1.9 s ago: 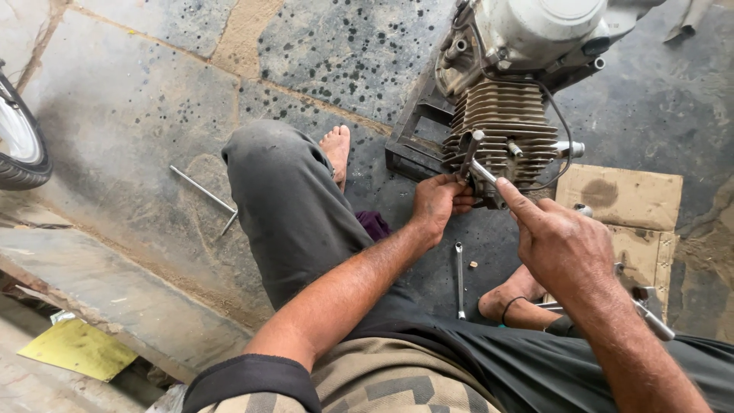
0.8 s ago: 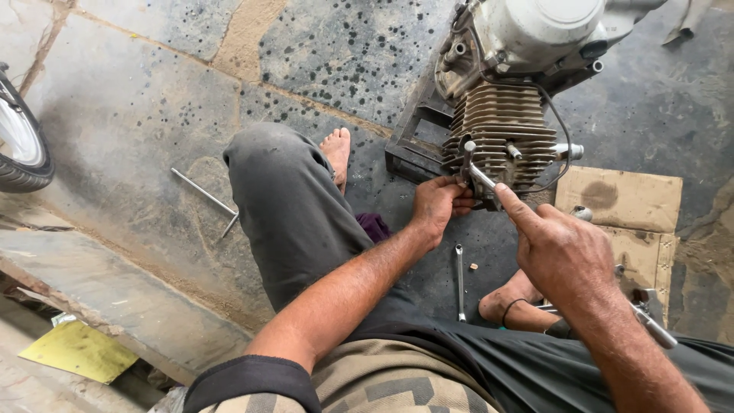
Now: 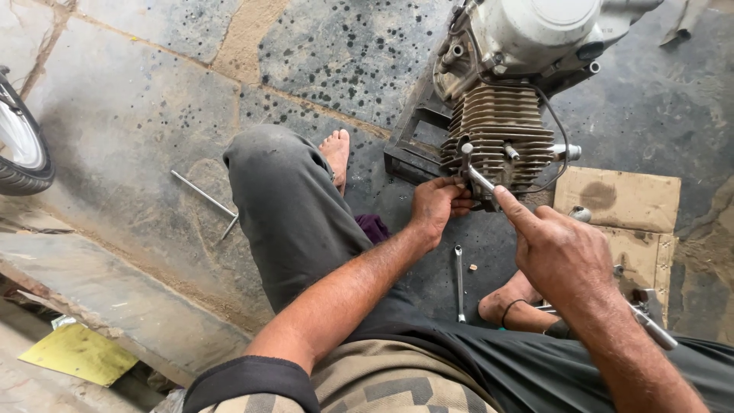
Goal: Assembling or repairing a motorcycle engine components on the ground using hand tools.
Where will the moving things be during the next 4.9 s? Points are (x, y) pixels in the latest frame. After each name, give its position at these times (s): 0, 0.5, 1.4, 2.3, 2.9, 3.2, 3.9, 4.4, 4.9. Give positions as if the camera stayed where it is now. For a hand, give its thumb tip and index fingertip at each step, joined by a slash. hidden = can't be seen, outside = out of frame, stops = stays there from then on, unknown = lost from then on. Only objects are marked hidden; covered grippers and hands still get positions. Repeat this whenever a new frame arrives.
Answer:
T-handle socket wrench: (545, 234) (543, 235) (542, 239) (532, 244) (537, 245) (543, 238) stops
left hand: (459, 186)/(465, 185) (459, 186)/(465, 185) (459, 188)/(465, 185) (458, 190)/(464, 186) (457, 189)/(464, 185) (463, 175)/(465, 190) (453, 179)/(463, 186) (444, 167)/(462, 185) (433, 158)/(460, 184)
right hand: (525, 224)/(501, 191) (525, 225)/(500, 190) (521, 231)/(499, 194) (514, 234)/(502, 200) (518, 233)/(509, 200) (521, 229)/(525, 192) (516, 231)/(509, 197) (513, 230)/(504, 197) (512, 229)/(502, 197)

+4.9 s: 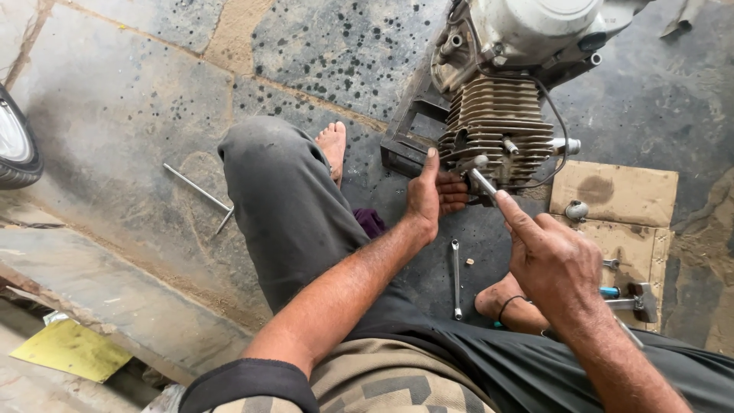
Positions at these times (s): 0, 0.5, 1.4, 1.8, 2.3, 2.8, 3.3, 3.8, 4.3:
T-handle socket wrench: (537, 236) (535, 238) (683, 223) (697, 226) (691, 223) (683, 225) (674, 219) (650, 222) (609, 218)
left hand: (429, 155)/(457, 180) (427, 154)/(457, 179) (460, 178)/(460, 186) (457, 175)/(464, 188) (457, 178)/(465, 189) (454, 178)/(464, 190) (445, 155)/(443, 149) stops
right hand: (509, 227)/(499, 195) (508, 230)/(497, 197) (713, 190)/(702, 175) outside/(727, 171) (730, 189)/(720, 172) (723, 185)/(708, 168) (704, 179)/(694, 167) (669, 181)/(663, 170) (601, 193)/(612, 162)

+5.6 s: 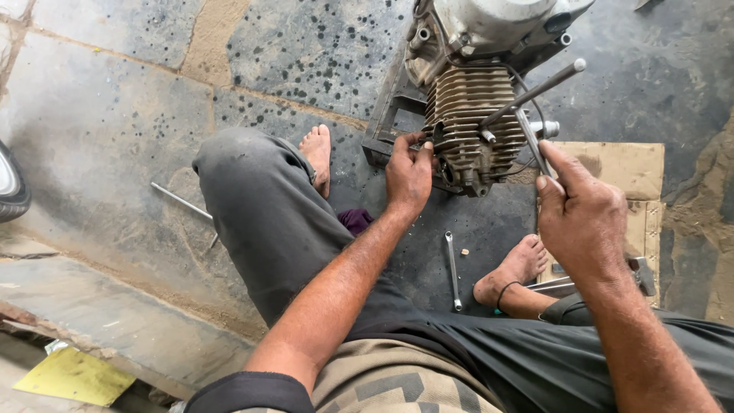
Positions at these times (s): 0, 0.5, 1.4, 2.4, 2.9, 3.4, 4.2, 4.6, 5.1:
T-handle socket wrench: (555, 189) (555, 191) (549, 189) outside outside outside (556, 369) (586, 358) hidden
large ring spanner: hidden hidden hidden hidden hidden hidden (484, 360) (544, 367) (714, 384)
left hand: (428, 144)/(422, 136) (428, 144)/(422, 136) (427, 143)/(422, 136) (422, 146)/(419, 138) (423, 148)/(421, 139) (417, 150)/(417, 142) (422, 154)/(414, 138) (432, 144)/(417, 125) (461, 123)/(433, 93)
right hand: (542, 178)/(546, 141) (539, 180)/(544, 142) (536, 183)/(539, 148) outside unknown

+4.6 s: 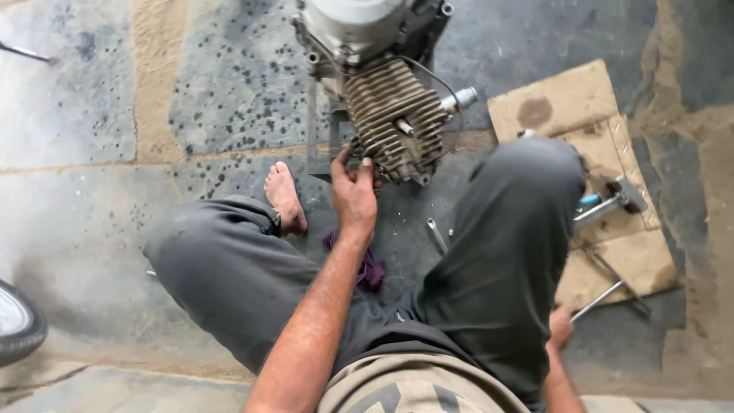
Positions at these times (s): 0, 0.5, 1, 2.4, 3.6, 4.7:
large ring spanner: (552, 329) (693, 296) (667, 75) (521, 105) (532, 151) (464, 60)
left hand: (367, 161)/(351, 148) (378, 138)/(348, 119) (398, 125)/(399, 121) (479, 216)/(490, 217) (393, 139)/(371, 123) (399, 156)/(377, 119)
right hand: (550, 296)/(568, 300) (718, 193)/(711, 190) outside (510, 118)/(492, 95) (534, 124)/(528, 137) (487, 9)/(474, 24)

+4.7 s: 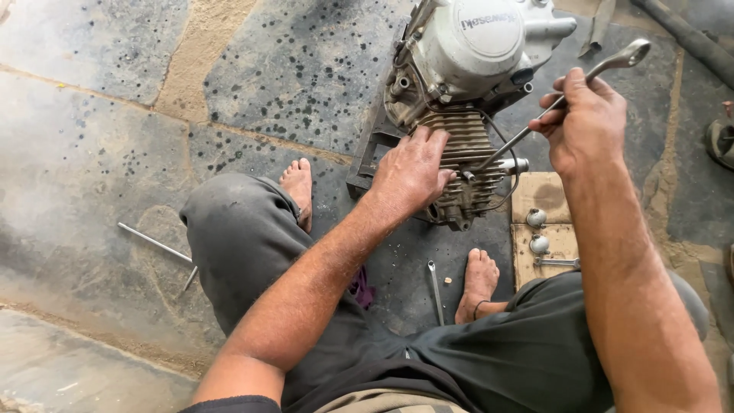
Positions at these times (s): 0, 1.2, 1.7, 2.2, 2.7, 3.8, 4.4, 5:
large ring spanner: (553, 109) (548, 96) (542, 89) (468, 106) (472, 124) (574, 138) (570, 138) (420, 145)
left hand: (453, 177)/(441, 138) (496, 169)/(476, 148) (487, 158)/(475, 151) (483, 148)/(473, 144) (466, 161)/(453, 119) (479, 152)/(469, 148) (491, 160)/(478, 144) (446, 128)/(454, 140)
right hand: (578, 71)/(561, 80) (551, 75)/(539, 78) (719, 50)/(634, 70) (452, 97)/(447, 73) (468, 115)/(474, 92) (625, 104)/(604, 106) (614, 106)/(601, 104) (442, 129)/(447, 67)

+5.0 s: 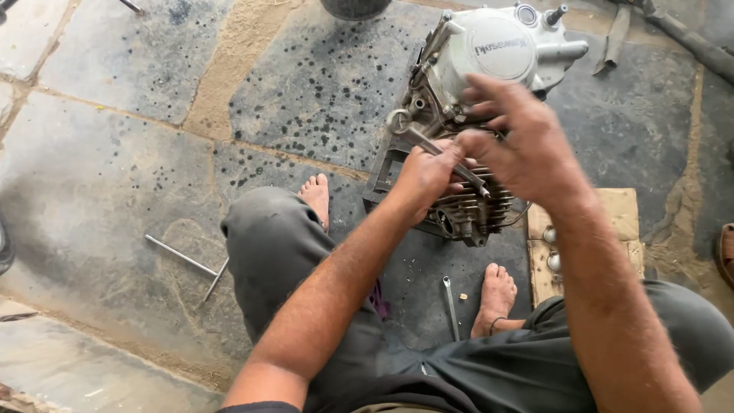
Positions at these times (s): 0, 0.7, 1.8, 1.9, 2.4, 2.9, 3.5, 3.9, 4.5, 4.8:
large ring spanner: (440, 156) (416, 116) (422, 106) (422, 105) (417, 104) (419, 104) (419, 121) (422, 122) (416, 109) (418, 109)
left hand: (466, 140)/(473, 151) (423, 96)/(452, 113) (437, 93)/(456, 107) (439, 93)/(456, 108) (433, 95)/(451, 110) (435, 97)/(450, 113) (434, 109)/(451, 123) (435, 112)/(450, 127) (430, 100)/(446, 113) (433, 100)/(450, 114)
right hand: (463, 140)/(468, 84) (492, 198)/(502, 197) (485, 196)/(488, 198) (491, 197)/(491, 193) (482, 188)/(494, 201) (484, 194)/(491, 195) (479, 192)/(489, 204) (482, 196)/(490, 198) (486, 186)/(493, 186) (483, 185)/(497, 196)

